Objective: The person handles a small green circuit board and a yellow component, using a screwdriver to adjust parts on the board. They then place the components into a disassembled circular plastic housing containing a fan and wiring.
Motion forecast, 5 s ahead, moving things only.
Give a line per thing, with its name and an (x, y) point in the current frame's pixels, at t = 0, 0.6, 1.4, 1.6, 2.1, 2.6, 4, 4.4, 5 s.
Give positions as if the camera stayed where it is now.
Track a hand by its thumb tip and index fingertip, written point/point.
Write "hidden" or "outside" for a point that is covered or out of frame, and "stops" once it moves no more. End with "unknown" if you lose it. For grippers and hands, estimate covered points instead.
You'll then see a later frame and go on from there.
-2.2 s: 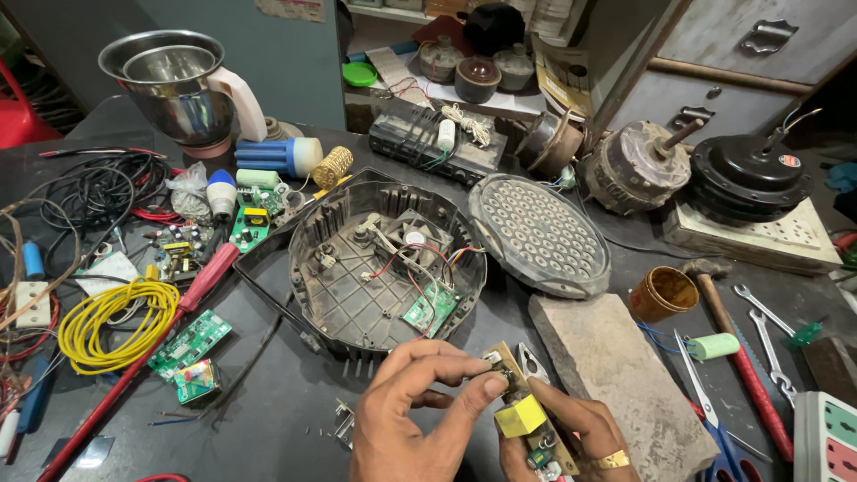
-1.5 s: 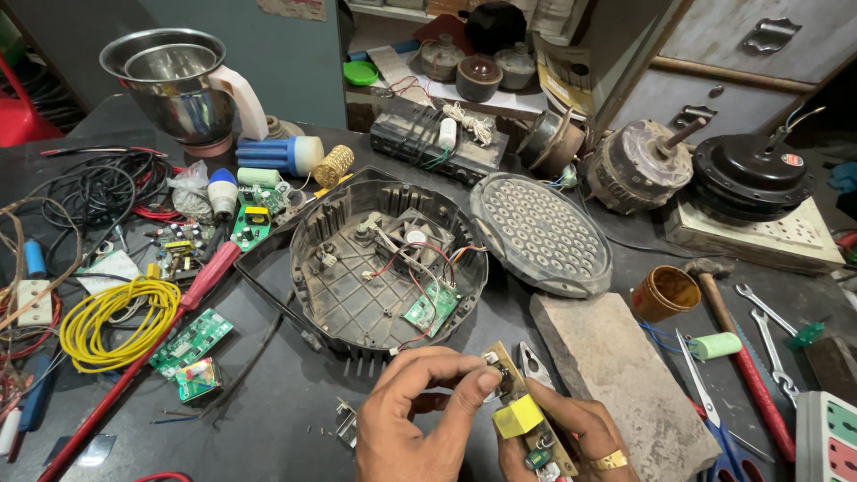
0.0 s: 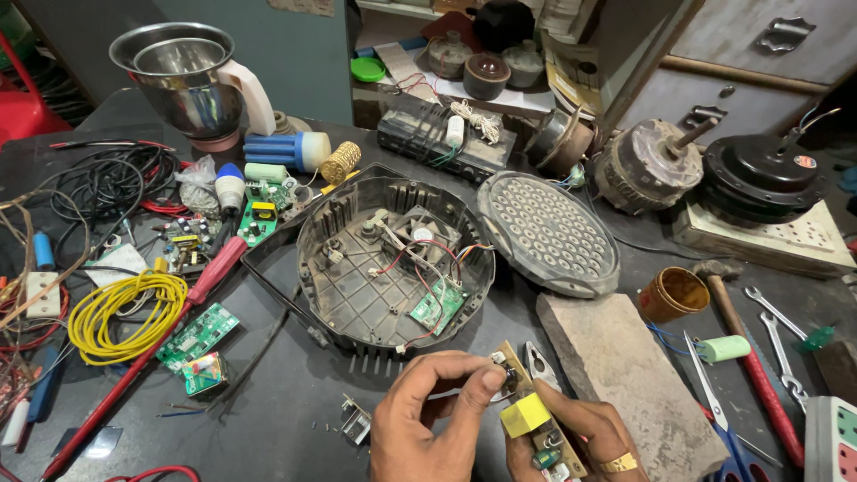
small green circuit board with yellow transformer: (534, 414) (536, 413) (532, 415) (530, 416) (523, 415) (511, 403) (488, 411) (480, 413) (472, 413)
left hand: (493, 374)/(486, 361) (496, 375)/(485, 360) (495, 379)/(482, 365) (495, 381)/(484, 369) (488, 381)/(484, 366) (483, 375)/(482, 366) (477, 392)/(476, 369) (470, 391)/(470, 365) (471, 390)/(462, 373)
right hand: (517, 429)/(546, 389) (517, 427)/(547, 387) (520, 431)/(540, 395) (520, 428)/(537, 386) (516, 438)/(528, 394) (515, 447)/(510, 395) (491, 458)/(486, 410) (479, 472)/(481, 410) (830, 382)/(819, 387)

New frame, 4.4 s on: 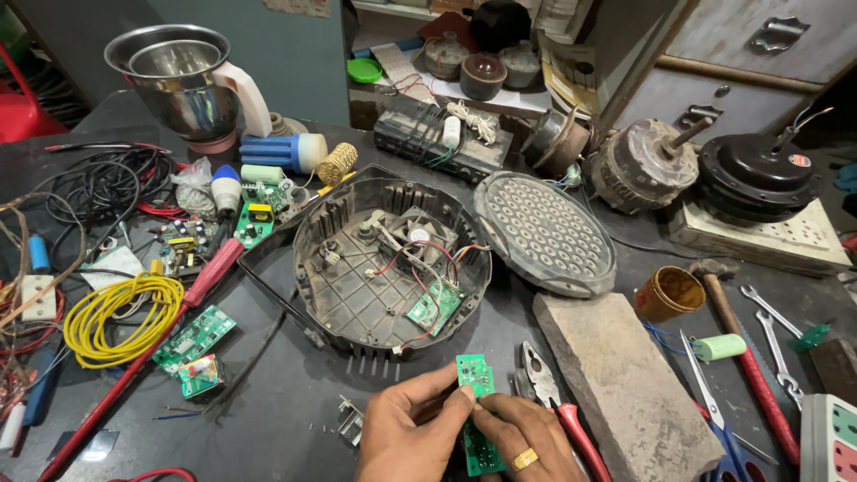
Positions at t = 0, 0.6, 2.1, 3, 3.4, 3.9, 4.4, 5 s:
red and yellow handled soldering iron (screwdriver-like tool): hidden outside hidden (737, 369) (708, 451) (615, 457) (593, 454) (590, 449)
left hand: (469, 392)/(469, 366) (470, 391)/(462, 374) (477, 399)/(470, 373) (468, 395)/(461, 360) (461, 392)/(453, 371) stops
right hand: (478, 472)/(480, 411) (827, 382)/(815, 387) outside (794, 424)/(730, 393) (743, 437)/(712, 443) (627, 443)/(627, 447) (611, 439)/(609, 455) (614, 439)/(608, 453)

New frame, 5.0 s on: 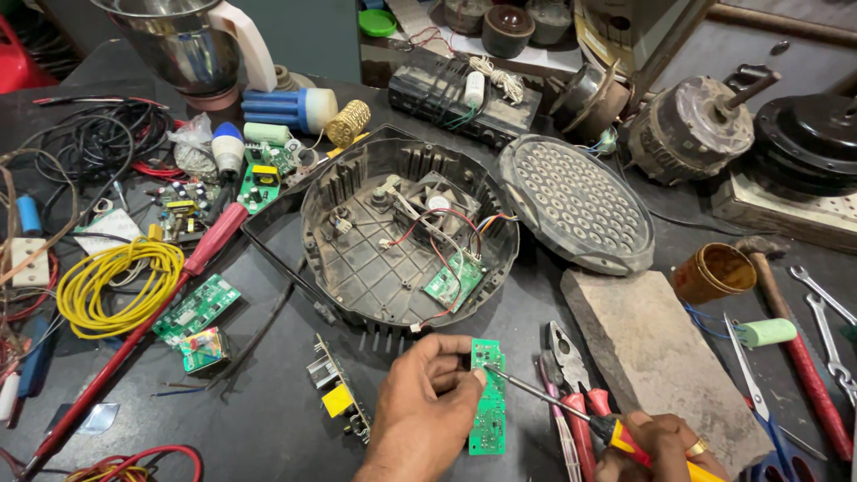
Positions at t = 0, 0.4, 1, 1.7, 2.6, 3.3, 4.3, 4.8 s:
red and yellow handled soldering iron (screwdriver-like tool): (616, 434) (618, 435) (629, 432) (627, 431) (625, 429) (694, 396) (614, 433) (615, 432)
right hand: (643, 424)/(635, 439) (627, 434)/(630, 441) (623, 439)/(647, 420) (633, 438)/(649, 419) (628, 439)/(647, 414) (703, 398)/(693, 410) (628, 420)/(634, 445) (631, 417)/(640, 444)

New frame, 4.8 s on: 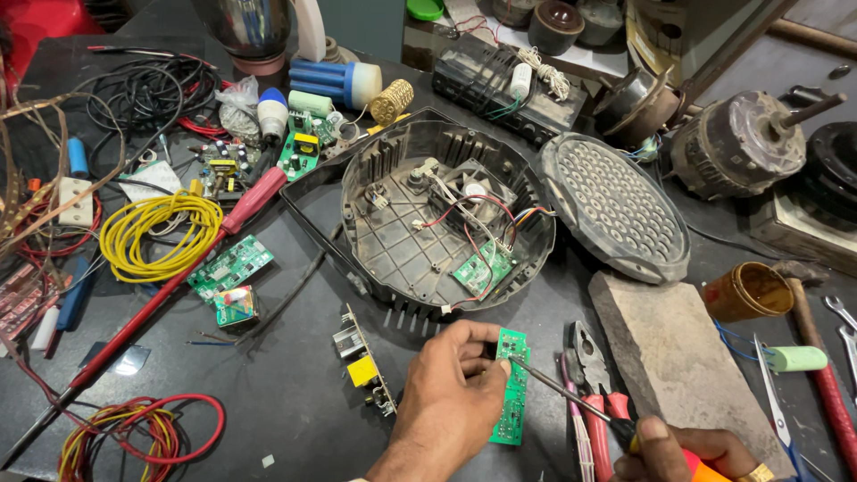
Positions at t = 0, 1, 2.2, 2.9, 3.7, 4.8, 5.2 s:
red and yellow handled soldering iron (screwdriver-like tool): (633, 434) (634, 436) (629, 432) (628, 430) (630, 428) (637, 427) (664, 429)
left hand: (505, 368)/(500, 343) (502, 367)/(498, 338) (501, 367)/(491, 326) (501, 367)/(491, 328) (504, 367)/(498, 331) (502, 370)/(492, 328) (503, 369)/(491, 327)
right hand: (653, 420)/(658, 449) (652, 421)/(658, 448) (647, 420)/(652, 445) (649, 416)/(653, 443) (648, 411)/(651, 443) (658, 411)/(656, 441) (688, 421)/(681, 446)

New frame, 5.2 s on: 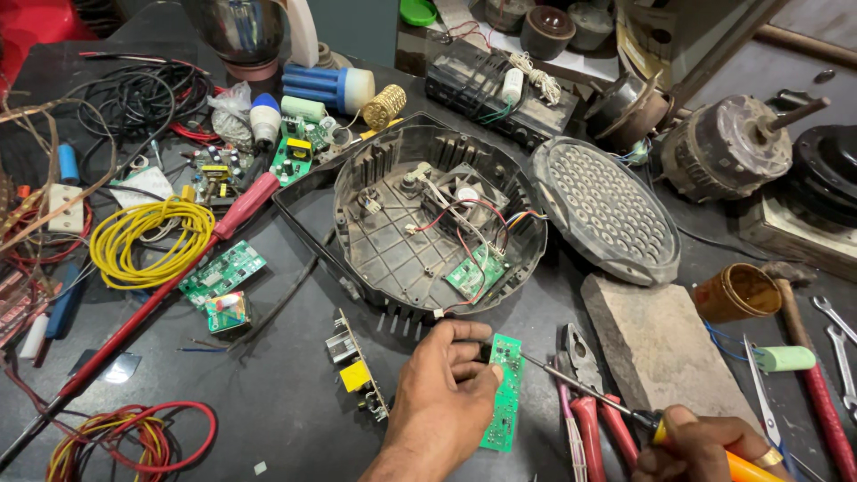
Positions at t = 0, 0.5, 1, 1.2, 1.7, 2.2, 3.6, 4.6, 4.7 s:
red and yellow handled soldering iron (screwdriver-like tool): (659, 430) (639, 432) (634, 432) (633, 433) (638, 436) (641, 430) (634, 449) stops
left hand: (497, 372)/(485, 330) (496, 372)/(480, 328) (496, 372)/(480, 326) (496, 372)/(480, 328) (498, 369)/(476, 329) (500, 368)/(478, 330) (514, 392)/(500, 333) (508, 392)/(498, 333) (508, 395)/(497, 334)
right hand: (682, 421)/(676, 447) (658, 412)/(659, 445) (655, 413)/(652, 440) (654, 413)/(649, 441) (664, 415)/(660, 445) (663, 414)/(665, 446) (660, 438)/(657, 456) stops

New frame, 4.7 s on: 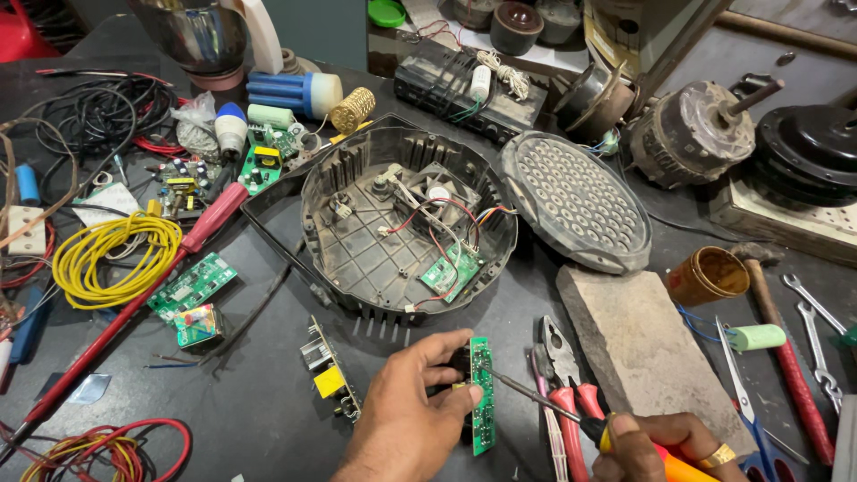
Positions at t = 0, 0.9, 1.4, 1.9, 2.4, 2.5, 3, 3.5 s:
red and yellow handled soldering iron (screwdriver-like tool): (604, 434) (598, 440) (599, 441) (604, 443) (597, 441) (596, 442) (591, 447) (587, 447)

